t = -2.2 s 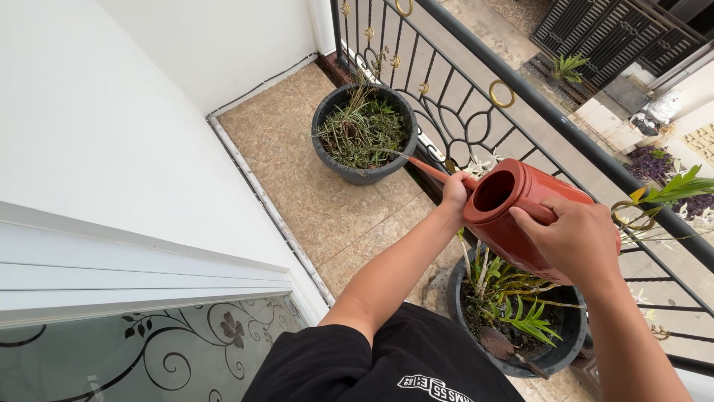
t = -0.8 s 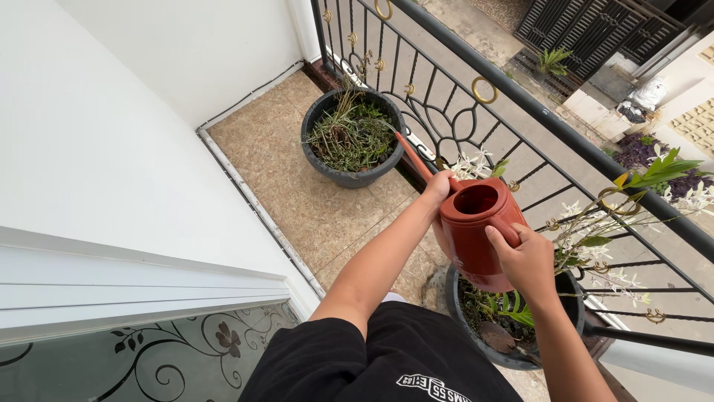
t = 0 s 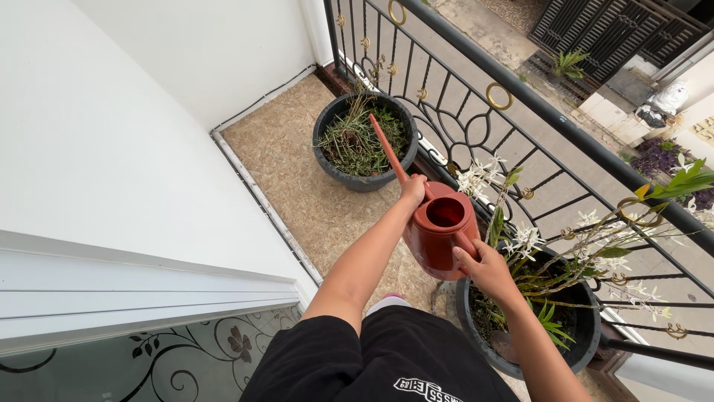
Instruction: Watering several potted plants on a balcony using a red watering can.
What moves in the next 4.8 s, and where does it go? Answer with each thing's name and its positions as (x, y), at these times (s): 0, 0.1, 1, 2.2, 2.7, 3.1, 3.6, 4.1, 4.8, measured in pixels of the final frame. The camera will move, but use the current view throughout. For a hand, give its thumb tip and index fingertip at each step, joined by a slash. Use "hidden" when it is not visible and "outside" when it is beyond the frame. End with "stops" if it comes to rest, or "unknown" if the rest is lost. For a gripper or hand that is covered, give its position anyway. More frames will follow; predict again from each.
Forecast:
red watering can: (440, 227) (439, 226) (443, 203) outside outside outside outside hidden hidden
left hand: (425, 174)/(427, 184) (424, 173)/(426, 184) (449, 158)/(454, 172) outside outside outside unknown
right hand: (456, 249)/(459, 254) (454, 251)/(457, 256) (471, 260)/(473, 265) outside outside outside unknown

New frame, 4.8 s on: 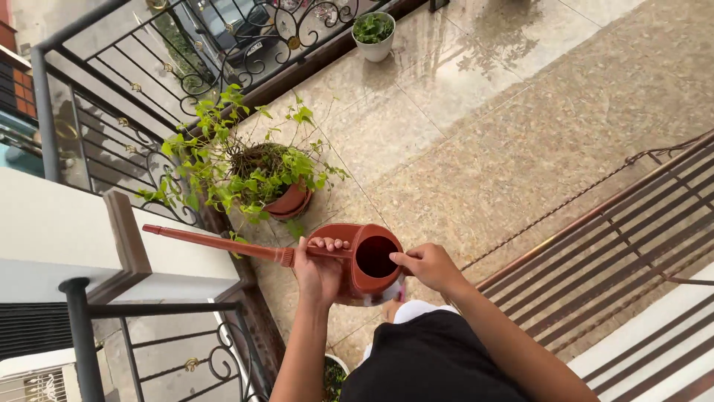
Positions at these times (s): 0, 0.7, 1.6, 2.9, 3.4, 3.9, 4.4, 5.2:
red watering can: (348, 262) (391, 32) outside outside outside outside outside outside
left hand: (302, 237)/(318, 250) (374, 0)/(380, 5) outside outside outside outside outside outside
right hand: (394, 259)/(405, 275) (415, 52)/(411, 69) outside outside outside outside outside outside

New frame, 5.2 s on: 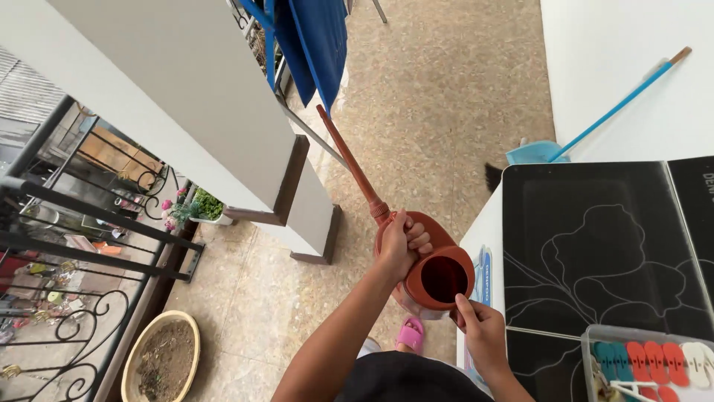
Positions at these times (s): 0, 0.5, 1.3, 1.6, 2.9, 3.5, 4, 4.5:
red watering can: (422, 262) (431, 75) outside outside outside outside outside outside
left hand: (402, 208)/(409, 226) (415, 38)/(419, 45) outside outside outside outside outside outside
right hand: (462, 296)/(462, 328) (464, 91)/(462, 109) outside outside outside outside outside outside

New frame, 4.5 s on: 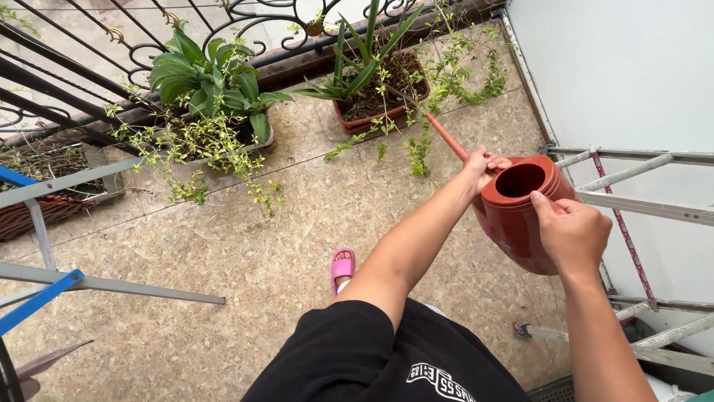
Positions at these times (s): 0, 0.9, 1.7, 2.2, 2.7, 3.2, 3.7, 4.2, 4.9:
red watering can: (522, 212) (468, 216) (354, 167) (308, 97) (299, 78) (265, 74) (315, 69) (267, 58) (275, 108)
left hand: (490, 147)/(488, 155) (483, 153)/(490, 173) (296, 130)/(303, 140) (258, 85)/(262, 92) (253, 76)/(257, 81) (214, 74)/(215, 81) (257, 63)/(264, 68) (206, 55)/(217, 63) (229, 40)/(246, 51)
right hand: (535, 193)/(549, 208) (519, 249)/(507, 267) (322, 160)/(344, 158) (222, 107)/(249, 98) (216, 87)/(242, 72) (171, 86)/(199, 74) (249, 70)/(277, 48) (192, 69)/(222, 57) (294, 100)/(312, 122)

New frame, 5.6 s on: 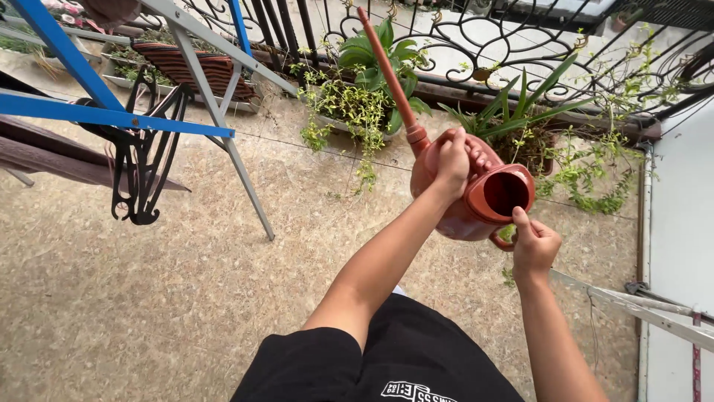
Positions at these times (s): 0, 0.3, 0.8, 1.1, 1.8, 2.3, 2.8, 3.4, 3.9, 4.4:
red watering can: (466, 188) (417, 266) (277, 340) (120, 385) outside outside outside outside outside outside
left hand: (459, 127)/(466, 146) (388, 212)/(403, 227) (223, 315)/(245, 324) (44, 387)/(67, 388) outside outside outside outside outside outside
right hand: (521, 211)/(519, 235) (470, 281)/(477, 307) (334, 330)/(339, 349) (186, 356)/(203, 368) outside outside outside outside outside outside

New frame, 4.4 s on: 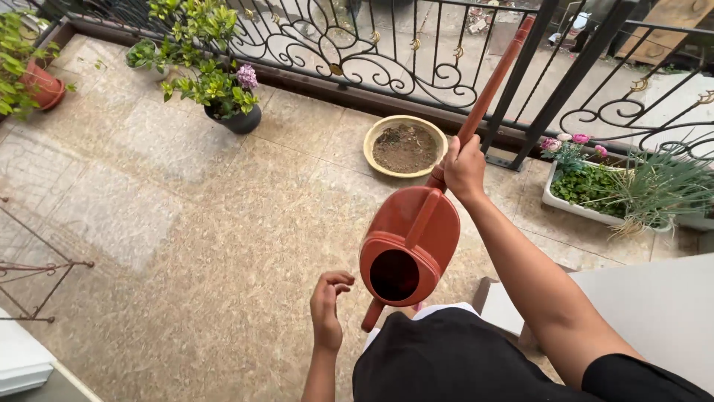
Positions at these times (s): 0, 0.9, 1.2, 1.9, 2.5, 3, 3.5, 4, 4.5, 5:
red watering can: (409, 241) (477, 105) (478, 101) (575, 66) (670, 28) (679, 11) (666, 13) (557, 78) (465, 120) (311, 201)
left hand: (331, 287)/(346, 282) (443, 86)/(428, 90) (472, 63)/(456, 66) (654, 37)/(625, 38) outside outside outside (523, 45)/(515, 58) (434, 139)/(426, 149) (318, 236)/(323, 247)
right hand: (452, 139)/(459, 144) (554, 112)/(547, 126) (536, 125)/(525, 133) (580, 94)/(566, 89) (684, 52)/(676, 40) (651, 64)/(638, 65) (642, 80)/(632, 83) (635, 96)/(627, 106) (520, 73)/(524, 76) (323, 159)/(331, 162)

